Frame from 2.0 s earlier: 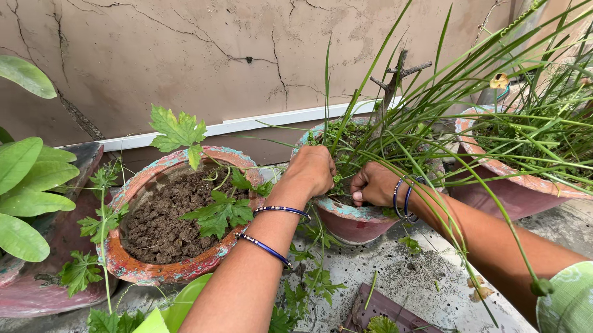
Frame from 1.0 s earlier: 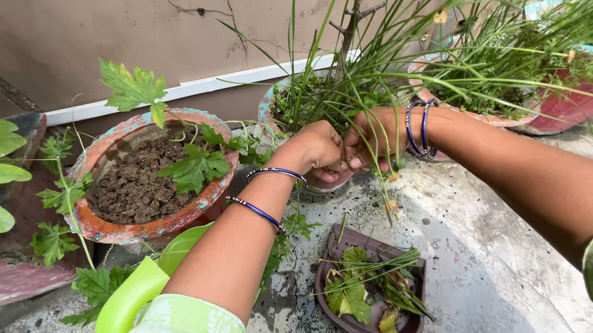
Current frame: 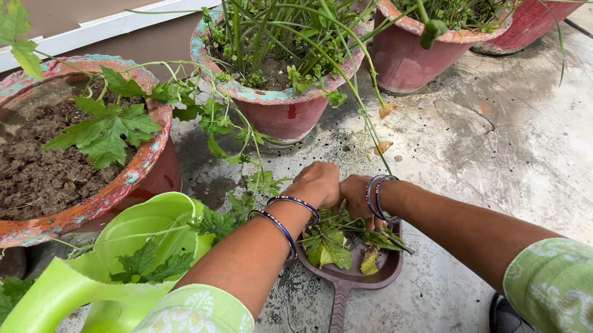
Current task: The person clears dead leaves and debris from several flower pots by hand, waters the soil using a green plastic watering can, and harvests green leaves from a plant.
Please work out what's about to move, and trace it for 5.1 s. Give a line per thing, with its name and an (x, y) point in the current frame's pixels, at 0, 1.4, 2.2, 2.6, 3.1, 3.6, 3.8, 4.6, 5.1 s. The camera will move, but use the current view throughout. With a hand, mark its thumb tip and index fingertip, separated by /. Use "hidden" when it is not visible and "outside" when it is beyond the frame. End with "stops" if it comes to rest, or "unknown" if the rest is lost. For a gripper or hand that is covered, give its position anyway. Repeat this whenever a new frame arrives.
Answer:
mauve plastic dustpan: (350, 252) (350, 252) (350, 252) (356, 239) (365, 219) (365, 190) (367, 178) (374, 174) (374, 174)
thin dark metal knife: (397, 243) (396, 247) (384, 197) (381, 197) (387, 188) (409, 143) (404, 130) (374, 174) (399, 163)
bunch of leaves and grass clippings: (345, 239) (345, 233) (354, 231) (359, 228) (365, 210) (370, 180) (370, 168) stops
left hand: (327, 203)/(323, 191) (324, 201)/(335, 196) (332, 222)/(344, 215) (303, 271)/(319, 249) (315, 247)/(320, 230) (336, 231)/(339, 214) (343, 215)/(346, 201) (329, 62)/(344, 51) (295, 45)/(310, 46)
right hand: (356, 213)/(336, 212) (390, 241)/(392, 231) (400, 177)/(405, 179) (397, 177)/(396, 177) (406, 168)/(408, 166) (429, 124)/(429, 131) (431, 121)/(432, 126) (395, 155)/(385, 151) (342, 94)/(341, 101)

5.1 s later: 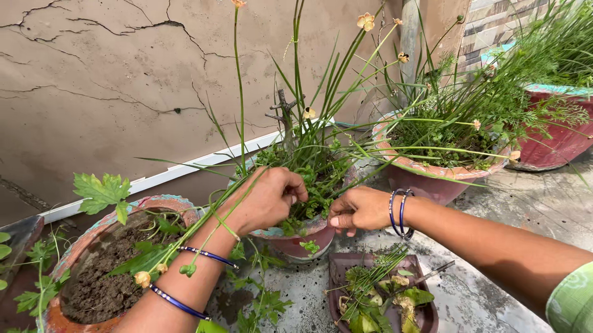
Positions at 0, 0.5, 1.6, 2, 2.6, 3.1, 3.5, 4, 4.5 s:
left hand: (283, 200)/(297, 196) (285, 218)/(277, 215) (283, 210)/(278, 209) (271, 224)/(265, 224) (272, 208)/(274, 215) (273, 207)/(276, 214) (280, 207)/(280, 213) (293, 208)/(299, 219) (286, 218)/(291, 220)
right hand: (333, 226)/(337, 228) (312, 229)/(310, 230) (315, 234)/(308, 230) (299, 222)/(297, 230) (278, 188)/(276, 210) (281, 226)/(282, 222) (282, 236)/(291, 233) (291, 200)/(300, 217) (286, 209)/(284, 213)

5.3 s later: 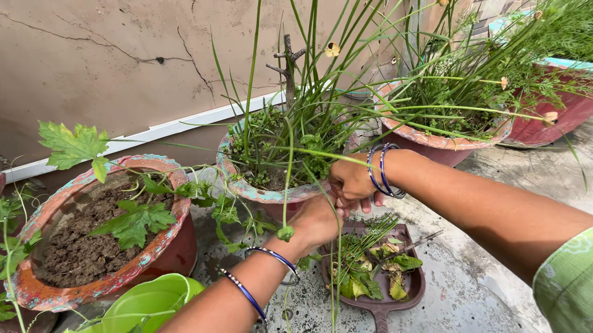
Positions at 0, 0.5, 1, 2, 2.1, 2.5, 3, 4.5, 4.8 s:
left hand: (345, 209)/(352, 213) (379, 226)/(381, 223) (371, 226)/(378, 220) (345, 217)/(345, 210) (345, 207)/(345, 201) (338, 168)/(342, 183) (327, 197)/(318, 213) (282, 173)/(295, 170) (275, 159)/(288, 154)
right hand: (344, 207)/(344, 211) (391, 222)/(387, 210) (387, 212)/(379, 210) (344, 186)/(338, 188) (349, 190)/(344, 195) (346, 187)/(337, 197) (353, 203)/(342, 198) (298, 165)/(324, 188) (295, 157)/(310, 167)

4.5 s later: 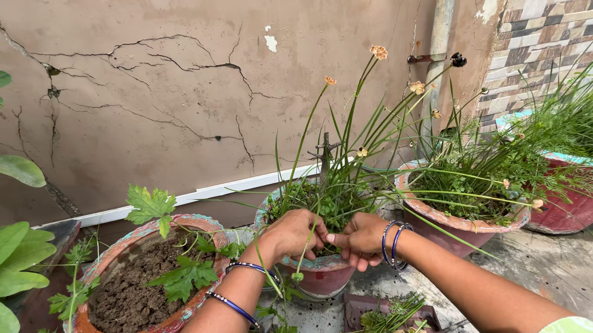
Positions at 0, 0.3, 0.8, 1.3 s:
left hand: (313, 241)/(324, 239) (308, 228)/(318, 224) (283, 223)/(296, 216) (286, 222)/(294, 217)
right hand: (326, 235)/(349, 258) (325, 227)/(337, 237) (311, 229)/(310, 223) (304, 254)/(304, 250)

